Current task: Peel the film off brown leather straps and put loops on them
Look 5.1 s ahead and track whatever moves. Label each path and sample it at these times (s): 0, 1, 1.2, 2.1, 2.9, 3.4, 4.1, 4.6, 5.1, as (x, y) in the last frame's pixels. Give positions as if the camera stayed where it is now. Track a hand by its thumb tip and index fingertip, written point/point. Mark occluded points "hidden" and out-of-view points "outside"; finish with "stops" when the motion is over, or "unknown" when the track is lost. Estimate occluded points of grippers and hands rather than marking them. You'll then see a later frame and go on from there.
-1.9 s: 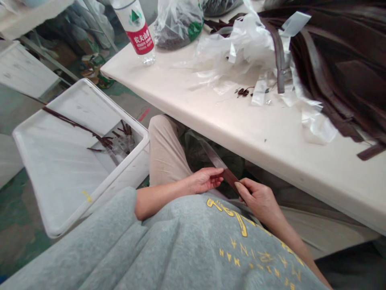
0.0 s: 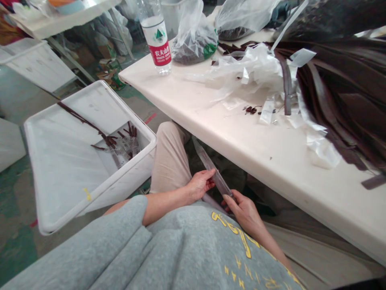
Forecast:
brown leather strap: (223, 188) (221, 182) (224, 184) (222, 182) (232, 197) (223, 181) (247, 213) (255, 217) (313, 248)
clear plastic film sleeve: (209, 165) (210, 164) (209, 165) (221, 179) (228, 190) (223, 179) (238, 202) (242, 204) (298, 242)
left hand: (216, 169)/(215, 172) (216, 167)/(214, 168) (224, 178)/(221, 178) (219, 169)/(218, 170) (207, 154)/(207, 158) (219, 162)/(219, 166) (202, 146)/(204, 149) (202, 145)/(204, 150) (230, 169)/(228, 173)
right hand: (224, 194)/(224, 202) (224, 189)/(223, 195) (224, 186)/(224, 195) (225, 188)/(225, 196) (240, 212)/(246, 225) (224, 187)/(223, 195) (265, 222)/(247, 219) (268, 235)/(271, 249) (346, 289)/(337, 273)

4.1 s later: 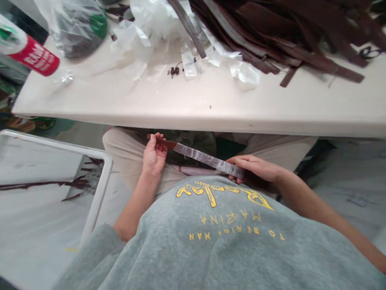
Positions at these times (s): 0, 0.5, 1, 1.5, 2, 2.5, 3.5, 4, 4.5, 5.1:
brown leather strap: (217, 164) (224, 163) (264, 158) (201, 154) (214, 158) (224, 160) (215, 162) (216, 165) (219, 156) (217, 154)
clear plastic film sleeve: (208, 160) (211, 159) (261, 158) (268, 164) (277, 172) (287, 182) hidden hidden hidden hidden
left hand: (154, 133)/(157, 135) (153, 132)/(157, 135) (180, 140)/(184, 143) (190, 149)/(190, 139) (192, 149)/(191, 146) (195, 151)/(194, 152) (212, 161)/(208, 158) (210, 169)/(213, 165) (206, 144)/(207, 137) (198, 66)/(200, 66)
right hand: (231, 161)/(222, 167) (237, 170)/(245, 177) (294, 170)/(289, 162) (205, 158)/(207, 164) (221, 161)/(221, 166) (229, 162)/(228, 163) (215, 162)/(214, 166) unknown

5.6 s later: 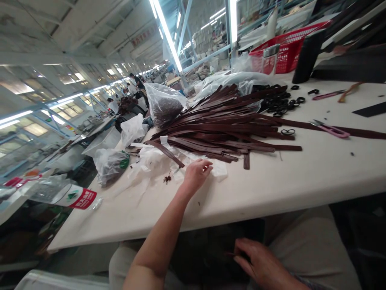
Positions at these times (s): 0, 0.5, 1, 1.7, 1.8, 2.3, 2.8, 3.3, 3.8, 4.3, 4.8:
brown leather strap: (234, 255) (234, 253) (233, 251) (221, 243) (212, 238) (211, 235) (222, 237) (278, 264) (278, 269) (287, 277) (292, 287)
clear plastic film sleeve: hidden hidden hidden hidden hidden hidden (302, 288) (302, 278) (302, 281) (309, 289) outside
small brown leather loop: hidden hidden (163, 178) (186, 218) (190, 223) (200, 233) (200, 233) (203, 233) (205, 243) (207, 243) (207, 250)
left hand: (211, 167)/(213, 166) (191, 170)/(193, 169) (167, 181)/(168, 177) (184, 219)/(184, 212) (188, 224)/(189, 218) (199, 241)/(196, 226) (196, 229)/(200, 227) (201, 228)/(204, 225) (213, 255)/(211, 237) (211, 251)/(211, 241) (211, 258)/(211, 247)

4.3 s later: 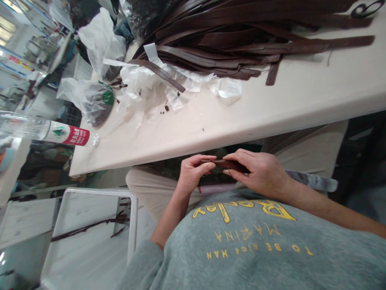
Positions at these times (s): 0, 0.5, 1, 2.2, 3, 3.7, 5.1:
brown leather strap: (289, 175) (292, 180) (227, 170) (220, 175) (237, 104) (300, 172) (296, 186)
clear plastic film sleeve: (311, 180) (313, 186) (313, 187) hidden (237, 104) (299, 170) (308, 189)
small brown leather loop: (212, 160) (211, 165) (212, 166) (223, 175) hidden hidden hidden
left hand: (215, 165)/(215, 159) (216, 169)/(215, 163) (215, 168)/(214, 162) (229, 180)/(227, 171) (251, 185)/(241, 135) (214, 172)/(212, 175) (217, 164)/(218, 171)
right hand: (225, 170)/(223, 162) (228, 171)/(226, 169) (229, 177)/(229, 168) (225, 178)/(233, 183) (238, 142)/(235, 144) (311, 180)/(308, 202) (225, 172)/(224, 166)

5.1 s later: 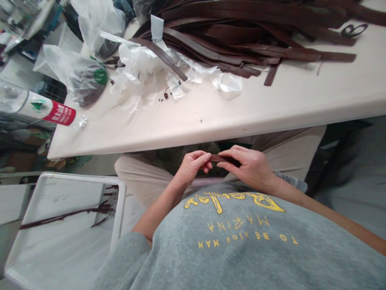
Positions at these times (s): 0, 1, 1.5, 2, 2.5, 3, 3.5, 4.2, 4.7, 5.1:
brown leather strap: (280, 177) (221, 167) (220, 156) (221, 155) (285, 158) (287, 161) (279, 169) (215, 158) (219, 161) (218, 165)
clear plastic film sleeve: (289, 180) hidden hidden hidden (306, 162) (305, 166) (298, 176) (299, 182) (298, 183) (300, 187)
small brown leather loop: (166, 95) (166, 95) (166, 95) (169, 96) (205, 145) (206, 147) (209, 151) (204, 155) (204, 156) (212, 163)
left hand: (212, 155)/(212, 162) (218, 171)/(217, 166) (165, 100)/(172, 97) (169, 95)/(169, 93) (201, 142)/(205, 140) (205, 147)/(207, 140) (214, 155)/(213, 146) (210, 157)/(210, 153) (205, 156)/(204, 154) (217, 164)/(215, 159)

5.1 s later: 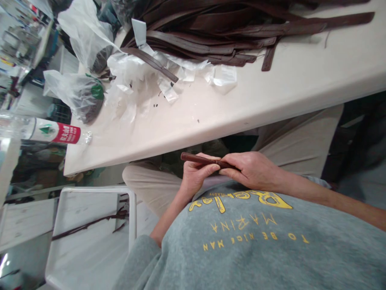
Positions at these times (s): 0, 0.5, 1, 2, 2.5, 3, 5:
brown leather strap: (222, 164) (228, 168) (226, 168) outside (84, 246) hidden hidden
clear plastic film sleeve: (317, 181) (264, 173) (232, 168) outside (84, 246) hidden hidden
left hand: (219, 164)/(217, 159) (217, 167)/(216, 161) (220, 169)/(219, 161) outside (57, 248)/(56, 254) (42, 179)/(28, 166) (192, 135)/(195, 134)
right hand: (220, 168)/(225, 170) (228, 171)/(237, 178) (228, 173)/(230, 171) unknown

